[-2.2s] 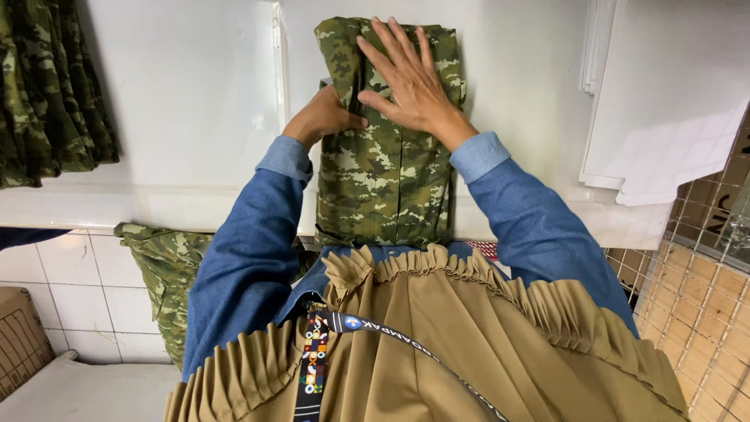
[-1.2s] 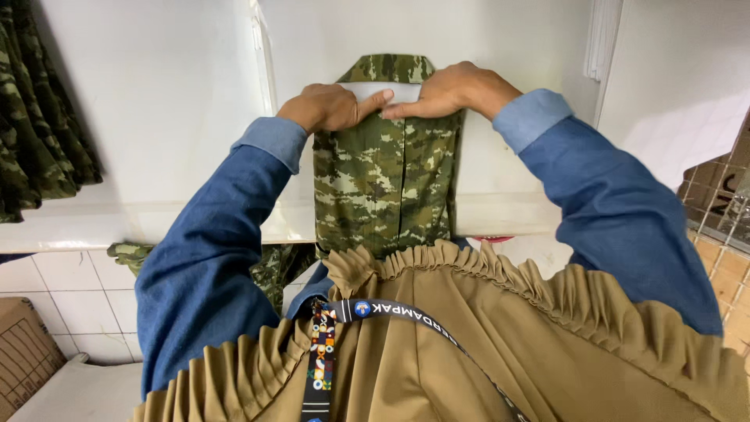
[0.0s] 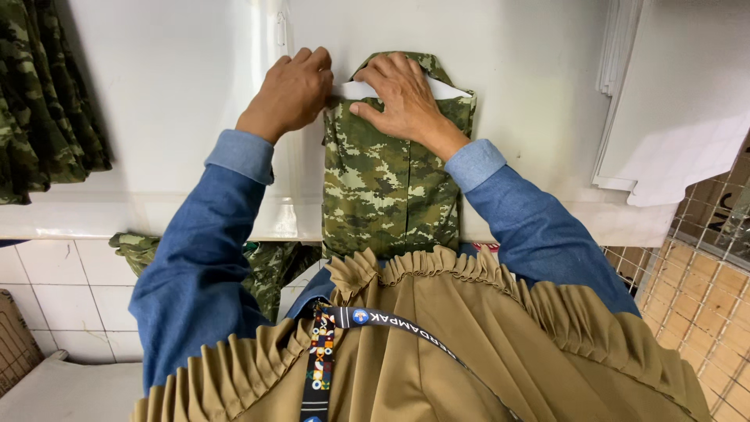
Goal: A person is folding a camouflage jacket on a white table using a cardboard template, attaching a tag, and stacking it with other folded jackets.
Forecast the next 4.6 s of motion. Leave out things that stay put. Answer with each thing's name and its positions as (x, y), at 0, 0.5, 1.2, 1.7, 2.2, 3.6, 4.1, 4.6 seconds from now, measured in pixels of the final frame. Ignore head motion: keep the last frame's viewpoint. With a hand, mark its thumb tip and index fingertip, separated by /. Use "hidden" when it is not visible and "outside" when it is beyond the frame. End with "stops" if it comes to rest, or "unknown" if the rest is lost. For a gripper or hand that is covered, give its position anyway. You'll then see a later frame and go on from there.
camouflage jacket folded around white cardboard: (395, 162) (393, 166) (384, 166) (376, 166) (369, 162) (371, 171) (378, 167) (387, 161)
left hand: (317, 91)/(320, 91) (342, 126)/(329, 110) (336, 125)/(319, 121) (323, 134)/(317, 122) (309, 117)/(310, 129) (306, 109)/(305, 122) (307, 110)/(304, 103) (422, 110)/(415, 88)
right hand: (354, 112)/(360, 87) (349, 116)/(355, 97) (334, 112)/(341, 102) unknown

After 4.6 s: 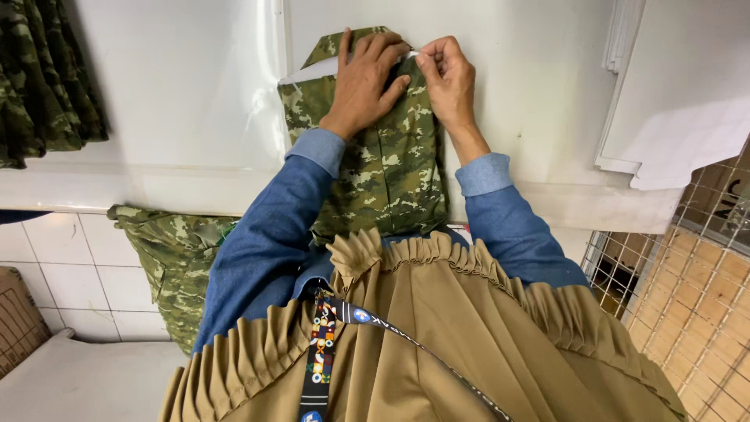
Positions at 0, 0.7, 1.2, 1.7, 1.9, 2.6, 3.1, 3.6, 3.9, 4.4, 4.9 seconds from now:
camouflage jacket folded around white cardboard: (375, 135) (334, 146) (325, 137) (322, 133) (321, 132) (322, 134) (314, 134) (304, 140) (302, 121) (302, 109) (306, 109)
green tag with clear plastic packet: hidden hidden hidden hidden hidden hidden hidden hidden (277, 14) (259, 13) (311, 72)
left hand: (410, 81)/(404, 59) (343, 69)/(337, 63) (340, 51)/(334, 58) (341, 40)/(332, 52) (339, 44)/(331, 55) (338, 45)/(334, 54) (299, 68)/(277, 54) (336, 193)/(345, 194) (355, 234)/(374, 223) outside (311, 102)/(318, 79)

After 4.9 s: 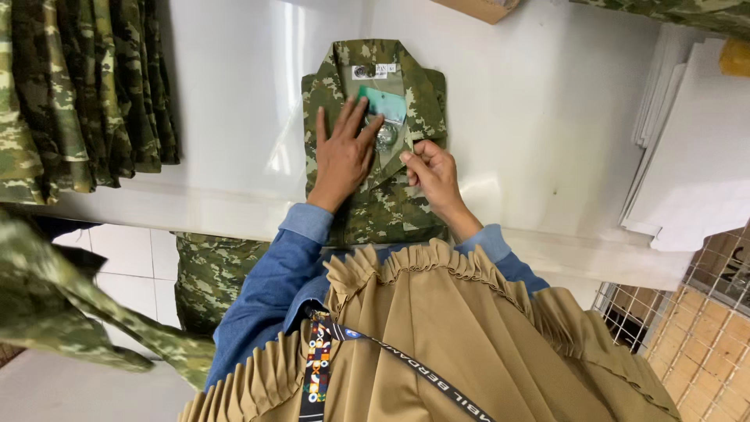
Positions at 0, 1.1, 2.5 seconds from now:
camouflage jacket folded around white cardboard: (377, 147) (528, 173) (534, 263)
green tag with clear plastic packet: (382, 114) (487, 140) (525, 262)
left hand: (380, 140)/(388, 121) (392, 178)/(370, 116) (422, 244)/(420, 214)
right hand: (403, 155)/(406, 161) (639, 274)/outside (627, 307)/(728, 254)

